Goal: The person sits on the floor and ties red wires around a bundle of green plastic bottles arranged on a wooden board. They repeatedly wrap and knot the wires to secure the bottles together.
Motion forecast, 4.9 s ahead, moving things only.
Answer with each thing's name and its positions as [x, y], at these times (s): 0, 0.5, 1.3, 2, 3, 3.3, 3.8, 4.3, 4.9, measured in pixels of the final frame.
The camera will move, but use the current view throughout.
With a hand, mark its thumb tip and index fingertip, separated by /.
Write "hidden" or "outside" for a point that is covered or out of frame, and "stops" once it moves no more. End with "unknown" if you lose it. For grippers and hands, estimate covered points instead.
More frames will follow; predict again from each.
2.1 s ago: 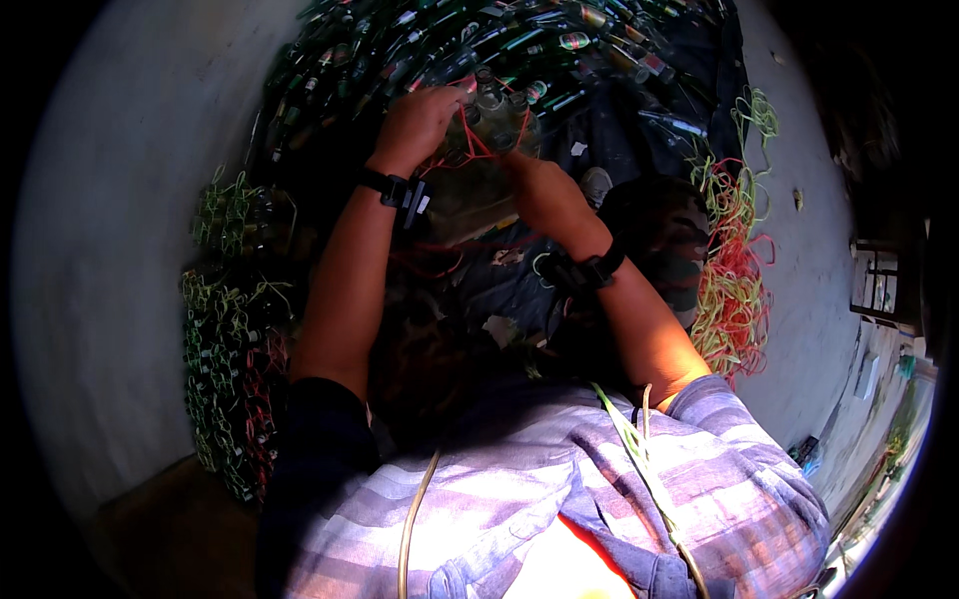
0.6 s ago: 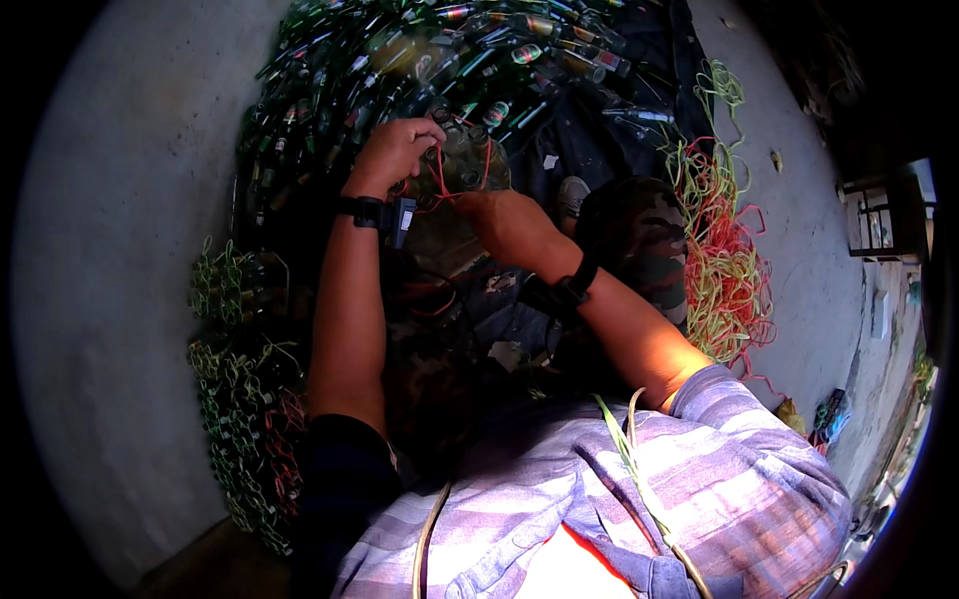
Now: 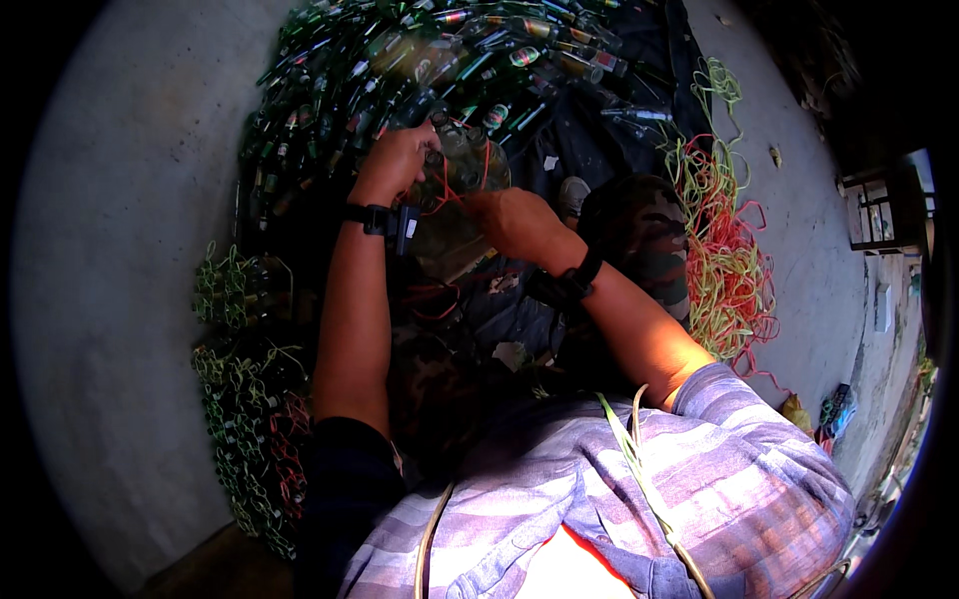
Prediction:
red tying wire: [448, 192] [448, 194] [443, 172] [444, 179] [441, 179] [492, 190] [519, 169] [502, 141] [483, 159]
bundle of bottles: [456, 168] [454, 168] [427, 168] [430, 165] [417, 164] [438, 172] [434, 158] [444, 149] [433, 163]
left hand: [426, 149]/[434, 148] [419, 157]/[427, 149] [441, 199]/[449, 185] [442, 203]/[450, 197] [442, 195]/[451, 183] [458, 187]/[466, 183] [481, 172]/[476, 170] [476, 178]/[471, 187] [466, 175]/[460, 182]
right hand: [487, 220]/[471, 213] [485, 221]/[474, 217] [469, 185]/[468, 192] [452, 165]/[452, 183] [459, 169]/[456, 190] [492, 143]/[502, 163] [503, 107]/[511, 120] [539, 135]/[538, 126] [498, 153]/[499, 147]

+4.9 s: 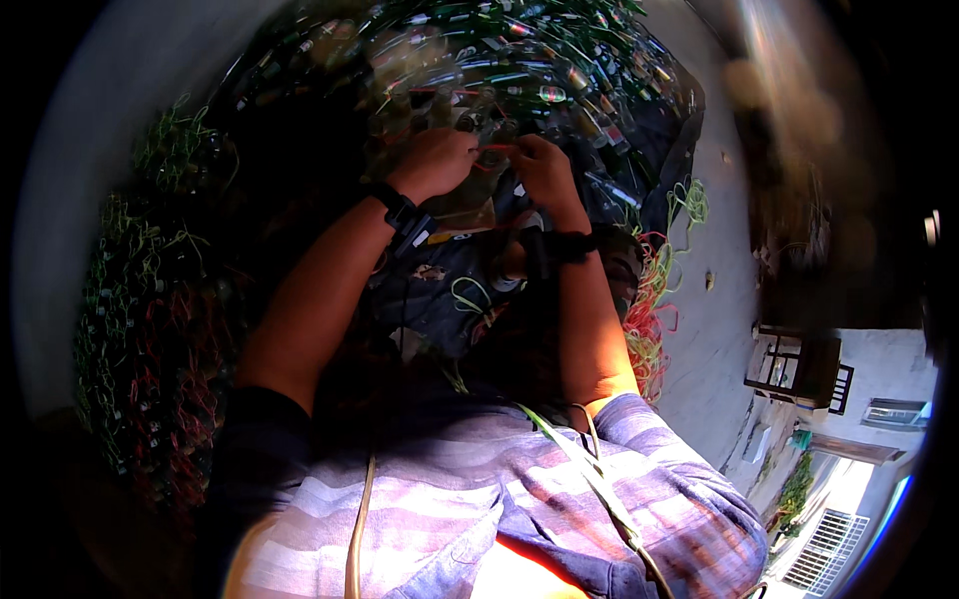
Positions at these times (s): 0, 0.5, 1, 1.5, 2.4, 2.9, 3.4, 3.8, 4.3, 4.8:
red tying wire: [496, 148] [486, 156] [485, 163] [487, 161] [432, 156] [433, 160] [431, 154] [431, 148] [449, 179] [462, 180]
bundle of bottles: [454, 127] [449, 126] [451, 127] [446, 128] [431, 150] [437, 152] [440, 151] [437, 148] [448, 138] [445, 130]
left hand: [476, 153]/[465, 156] [474, 155]/[463, 159] [474, 156]/[465, 159] [471, 157]/[467, 155] [389, 169]/[367, 117] [405, 171]/[374, 132] [406, 163]/[377, 128] [387, 129]/[381, 104] [428, 135]/[431, 121] [446, 182]/[447, 181]
right hand: [512, 152]/[513, 147] [505, 157]/[504, 157] [503, 178]/[493, 165] [503, 172]/[491, 165] [503, 159]/[499, 146] [500, 158]/[496, 146] [495, 155]/[492, 141] [472, 178]/[474, 161] [458, 189]/[471, 169] [456, 194]/[459, 168]

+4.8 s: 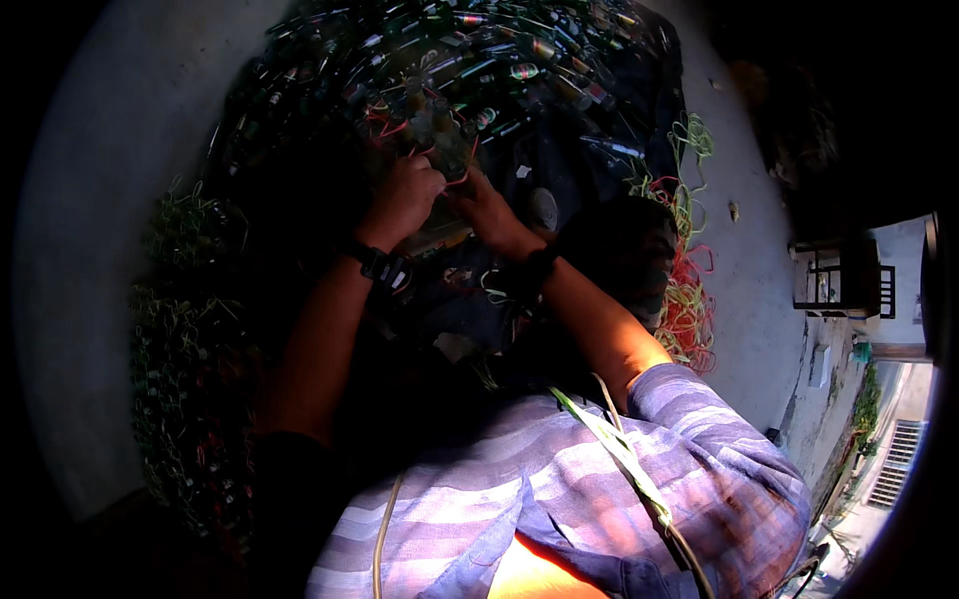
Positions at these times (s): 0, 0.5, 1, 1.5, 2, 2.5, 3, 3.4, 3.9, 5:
red tying wire: [454, 180] [462, 205] [470, 203] [472, 197] [462, 179] [447, 179] [442, 173] [452, 151] hidden [464, 157]
left hand: [439, 186]/[440, 185] [434, 189]/[435, 188] [439, 191]/[438, 194] [440, 190]/[439, 192] [445, 182]/[446, 184] [431, 183]/[433, 184] [422, 183]/[424, 179] [422, 186]/[423, 181] [438, 183]/[445, 175] [417, 182]/[416, 159]
right hand: [452, 194]/[449, 169] [529, 227]/[527, 221] [544, 252]/[551, 245] [541, 258]/[542, 244] [476, 197]/[469, 194] [447, 195]/[442, 188] [435, 195]/[427, 185] [429, 196]/[421, 186] [451, 206]/[441, 188] [463, 207]/[451, 208]

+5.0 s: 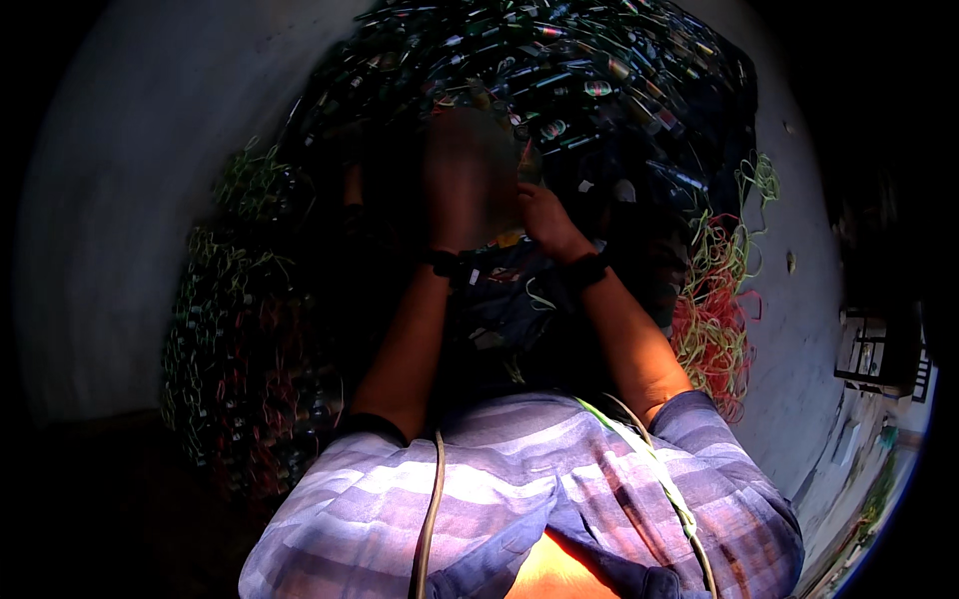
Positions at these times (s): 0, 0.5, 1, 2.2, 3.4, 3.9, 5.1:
red tying wire: [523, 157] [524, 147] hidden hidden [522, 145] [477, 159] [496, 170]
bundle of bottles: [482, 135] [491, 124] [503, 125] [510, 127] [505, 128] [497, 138] [490, 136]
left hand: [476, 173]/[477, 152] [481, 180]/[481, 158] [498, 182]/[485, 181] [489, 173]/[503, 147] [469, 129]/[470, 127] [470, 124]/[474, 124] [481, 171]/[485, 158]
right hand: [515, 204]/[505, 204] [510, 210]/[499, 201] [502, 200]/[495, 192] [502, 183]/[494, 188] [503, 189]/[495, 180] [499, 202]/[495, 190] [508, 195]/[500, 192]

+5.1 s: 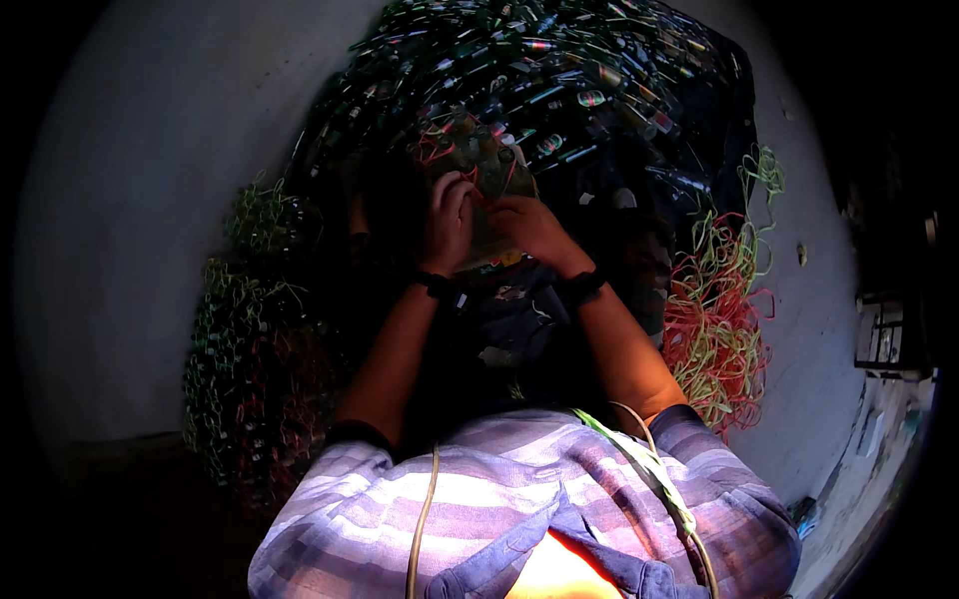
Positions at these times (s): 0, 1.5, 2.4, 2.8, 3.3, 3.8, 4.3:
red tying wire: [482, 195] [486, 187] [514, 168] [517, 174] [517, 175] [518, 172] [477, 187]
bundle of bottles: [474, 162] [458, 162] [462, 152] [457, 150] [460, 146] [461, 143] [464, 159]
left hand: [469, 196]/[472, 184] [482, 203]/[489, 189] [491, 200]/[482, 177] [502, 201]/[493, 177] [496, 200]/[492, 176] [491, 198]/[482, 168] [476, 204]/[456, 180]
right hand: [496, 219]/[489, 216] [499, 192]/[499, 205] [527, 151]/[523, 166] [529, 167]/[531, 170] [521, 175]/[520, 177] [523, 173]/[531, 158] [511, 175]/[500, 159]

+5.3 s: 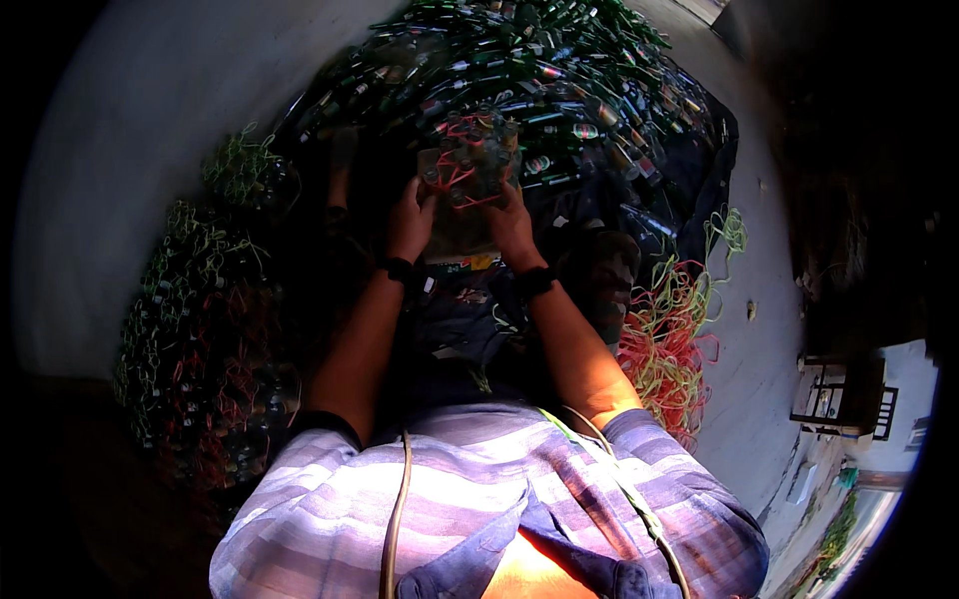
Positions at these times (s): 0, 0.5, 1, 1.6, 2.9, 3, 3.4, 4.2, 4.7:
red tying wire: [462, 195] [475, 197] [465, 200] [472, 204] [474, 125] [477, 124] [471, 119] [444, 277] [448, 275]
bundle of bottles: [470, 162] [474, 160] [476, 163] [478, 163] [492, 147] [495, 148] [496, 143] [502, 152] [497, 153]
left hand: [433, 194]/[426, 176] [462, 203]/[470, 178] [464, 215]/[453, 182] [478, 216]/[459, 186] [481, 210]/[484, 179] [487, 206]/[490, 175] [491, 204]/[497, 176] [481, 207]/[502, 185] [494, 191]/[491, 182]
right hand: [483, 203]/[491, 178] [479, 205]/[487, 182] [477, 205]/[485, 182] [485, 205]/[489, 185] [475, 203]/[493, 177] [476, 203]/[494, 176] [477, 198]/[492, 177] [487, 200]/[493, 193] [489, 206]/[493, 209]

